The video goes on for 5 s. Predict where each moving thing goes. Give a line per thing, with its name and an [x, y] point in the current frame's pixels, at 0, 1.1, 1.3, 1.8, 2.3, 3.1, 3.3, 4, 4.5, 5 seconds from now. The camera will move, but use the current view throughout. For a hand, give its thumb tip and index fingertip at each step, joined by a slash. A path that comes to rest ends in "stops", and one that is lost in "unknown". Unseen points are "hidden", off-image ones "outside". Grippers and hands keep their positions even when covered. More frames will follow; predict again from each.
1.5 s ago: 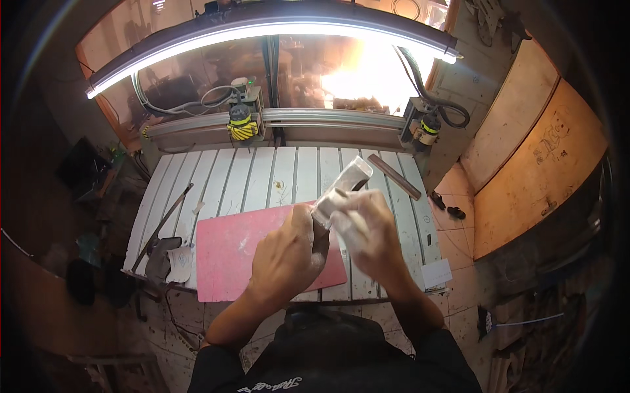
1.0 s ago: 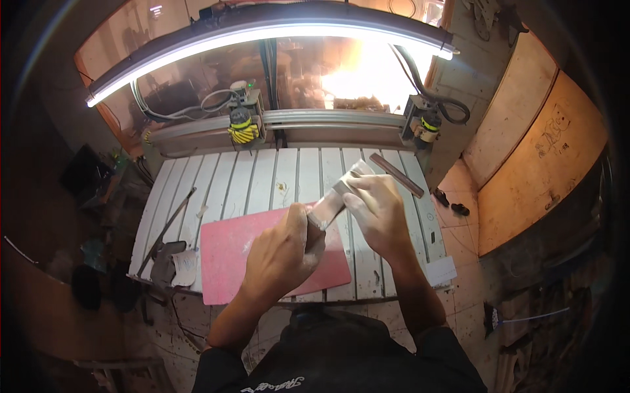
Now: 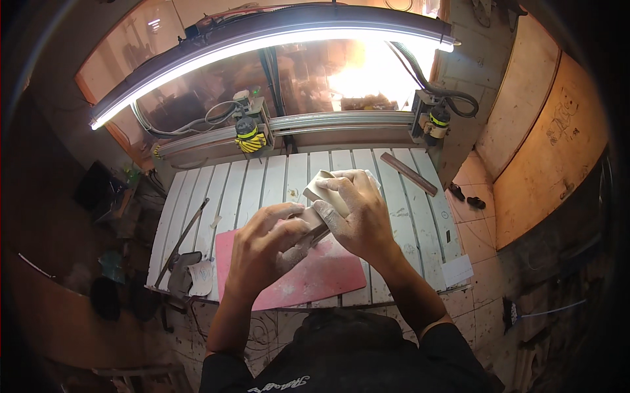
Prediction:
wooden guitar body: [315, 224] [336, 200] [340, 195] [334, 195] [331, 200] [342, 208] [344, 212] [342, 216] stops
white sanding block: [328, 194] [336, 218] [337, 220] [339, 213] [344, 199] [342, 241] [342, 246] [343, 247] [344, 254] [348, 247]
left hand: [311, 242]/[301, 224] [327, 234]/[307, 213] [328, 231]/[309, 210] [328, 232]/[309, 203] [330, 236]/[313, 205] [334, 254]/[319, 220] [336, 255]/[322, 222] [335, 259]/[319, 228] [336, 258]/[321, 228] [338, 264]/[322, 232]
right hand: [320, 203]/[325, 183] [324, 221]/[328, 208] [325, 223]/[328, 211] [329, 219]/[331, 208] [334, 217]/[336, 206] [339, 250]/[336, 231] [339, 259]/[338, 243] [342, 250]/[340, 234] [342, 258]/[340, 242] [349, 248]/[345, 233]

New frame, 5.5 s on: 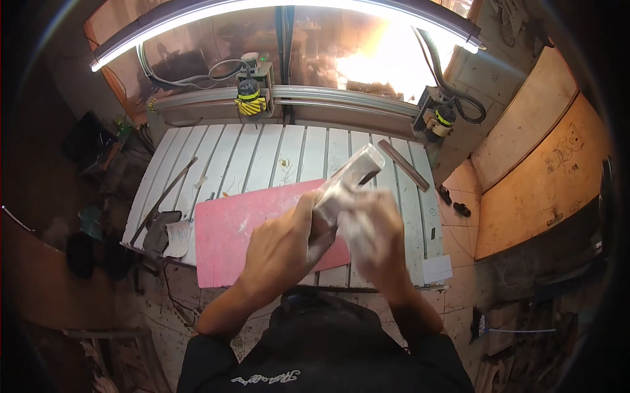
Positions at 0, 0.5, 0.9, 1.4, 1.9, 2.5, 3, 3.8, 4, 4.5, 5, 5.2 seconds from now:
wooden guitar body: [337, 189] [331, 197] [332, 192] [312, 191] [304, 186] [308, 180] [289, 163] [278, 157] [279, 153] [279, 156] [287, 153] [282, 150]
white sanding block: [346, 208] [348, 198] [331, 227] [339, 179] [328, 173] [331, 166] [308, 134] [285, 127] [285, 119] stops
left hand: [328, 234]/[316, 196] [322, 236]/[314, 200] [320, 237]/[310, 200] [304, 221]/[295, 188] [295, 212]/[291, 197] [299, 198]/[284, 175] [285, 159]/[263, 145] [287, 151]/[268, 135] [287, 147]/[269, 131] [295, 149]/[278, 128] [295, 144]/[276, 128] [289, 141]/[277, 126]
right hand: [343, 216]/[342, 199] [339, 214]/[340, 199] [333, 221]/[330, 205] [336, 188]/[340, 170] [324, 183]/[329, 166] [327, 176]/[332, 160] [304, 143]/[310, 136] [285, 126]/[291, 122] [283, 126]/[290, 121] [285, 125]/[291, 117] [285, 121]/[293, 116] [290, 125]/[295, 115]

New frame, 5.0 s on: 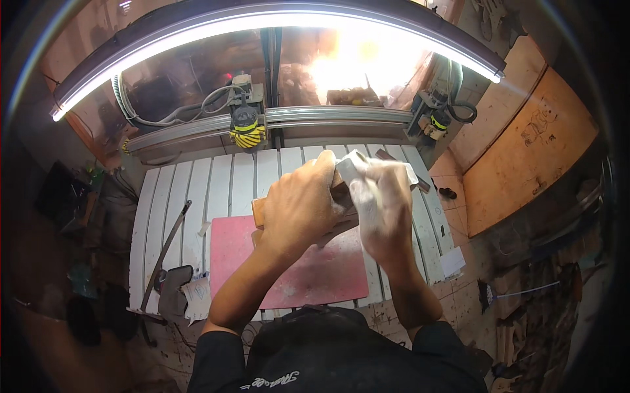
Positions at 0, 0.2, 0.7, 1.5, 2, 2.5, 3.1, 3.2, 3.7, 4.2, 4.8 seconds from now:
wooden guitar body: [343, 204] [337, 202] [340, 202] [324, 180] [320, 182] [320, 192] [322, 201] [324, 203] [327, 204] [326, 205] [305, 207]
white sanding block: [353, 172] [351, 174] [351, 169] [377, 149] [372, 154] [373, 172] [380, 217] [380, 225] [385, 240] [383, 243] [344, 254]
left hand: [350, 193]/[323, 177] [342, 190]/[325, 175] [343, 187]/[324, 170] [295, 141]/[287, 126] [271, 141]/[279, 129] [272, 148]/[280, 134] [291, 180]/[293, 147] [292, 178]/[294, 150] [302, 190]/[302, 152] [302, 192]/[305, 155] [315, 198]/[272, 143]
right hand: [353, 177]/[356, 167] [358, 181]/[357, 167] [354, 167]/[356, 161] [377, 161]/[378, 146] [366, 168]/[373, 152] [367, 188]/[376, 170] [369, 235]/[386, 218] [369, 242]/[386, 226] [373, 262]/[393, 244] [368, 266]/[391, 248] [354, 274]/[349, 249]

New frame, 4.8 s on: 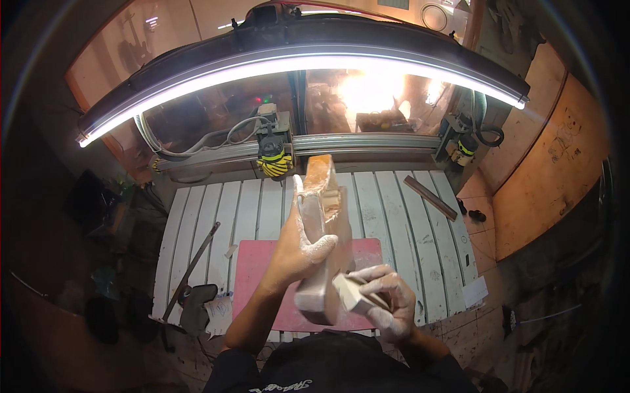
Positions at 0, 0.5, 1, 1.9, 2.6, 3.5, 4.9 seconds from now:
wooden guitar body: [325, 246] [322, 248] [276, 257] [299, 272] stops
white sanding block: [356, 296] [376, 267] [394, 262] [372, 262] [365, 243] [364, 256] [381, 260]
left hand: [334, 238]/[294, 180] [315, 248]/[297, 185] [273, 271]/[299, 203] [334, 263]/[334, 259] [339, 252]/[344, 230] [337, 253]/[346, 219] [336, 268]/[330, 258]
right hand: [364, 314]/[361, 291] [385, 276]/[378, 262] [402, 266]/[396, 258] [371, 270]/[374, 257] [361, 250]/[362, 239] [360, 260]/[363, 249] [380, 262]/[377, 251]

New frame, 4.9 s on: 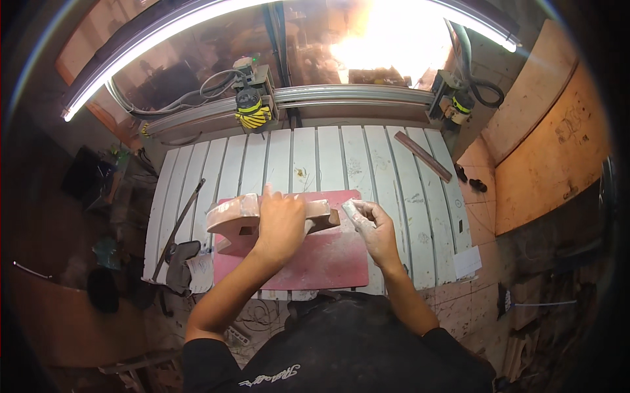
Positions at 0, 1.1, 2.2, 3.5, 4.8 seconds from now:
white sanding block: [354, 213] [326, 191] [326, 195] [382, 242] [324, 208]
left hand: [305, 219]/[299, 209] [299, 210]/[299, 207] [298, 209]/[298, 204] [313, 212]/[317, 201] [280, 237]/[249, 204]
right hand: [352, 215]/[351, 203] [326, 201]/[324, 188] [321, 203]/[323, 191] [383, 233]/[377, 229] [319, 219]/[323, 203]

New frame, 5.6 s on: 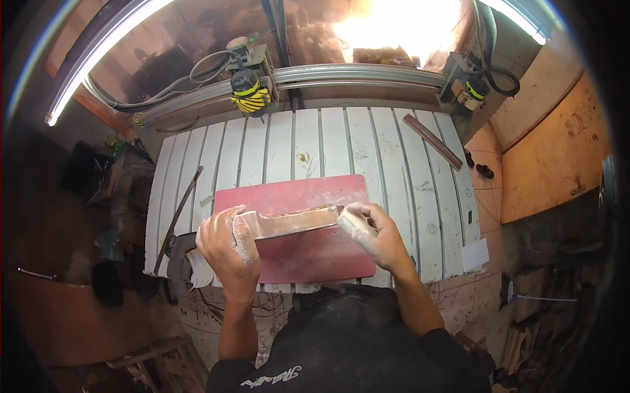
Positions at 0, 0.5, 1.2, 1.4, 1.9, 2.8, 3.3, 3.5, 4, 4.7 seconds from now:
wooden guitar body: [281, 226] [282, 227] [286, 222] [286, 220] [284, 224] [285, 224] [270, 222] [265, 224] [264, 218] [266, 216]
white sanding block: [354, 225] [342, 242] [340, 240] [339, 235] [343, 238] [339, 227] [364, 225] [359, 233] [342, 233] [334, 232]
left hand: [240, 222]/[239, 211] [244, 223]/[238, 212] [245, 215]/[235, 205] [244, 214]/[234, 204] [246, 219]/[235, 209] [292, 218]/[288, 204] [312, 218]/[305, 217] [306, 226]/[305, 228] [309, 223]/[303, 227] [310, 223]/[303, 229]
right hand: [350, 226]/[350, 207] [343, 256]/[332, 212] [340, 254]/[332, 210] [339, 248]/[332, 204] [342, 248]/[331, 206] [334, 216]/[333, 206] [364, 222]/[361, 206] [352, 240]/[359, 210] [346, 245]/[338, 225] [341, 246]/[321, 231]

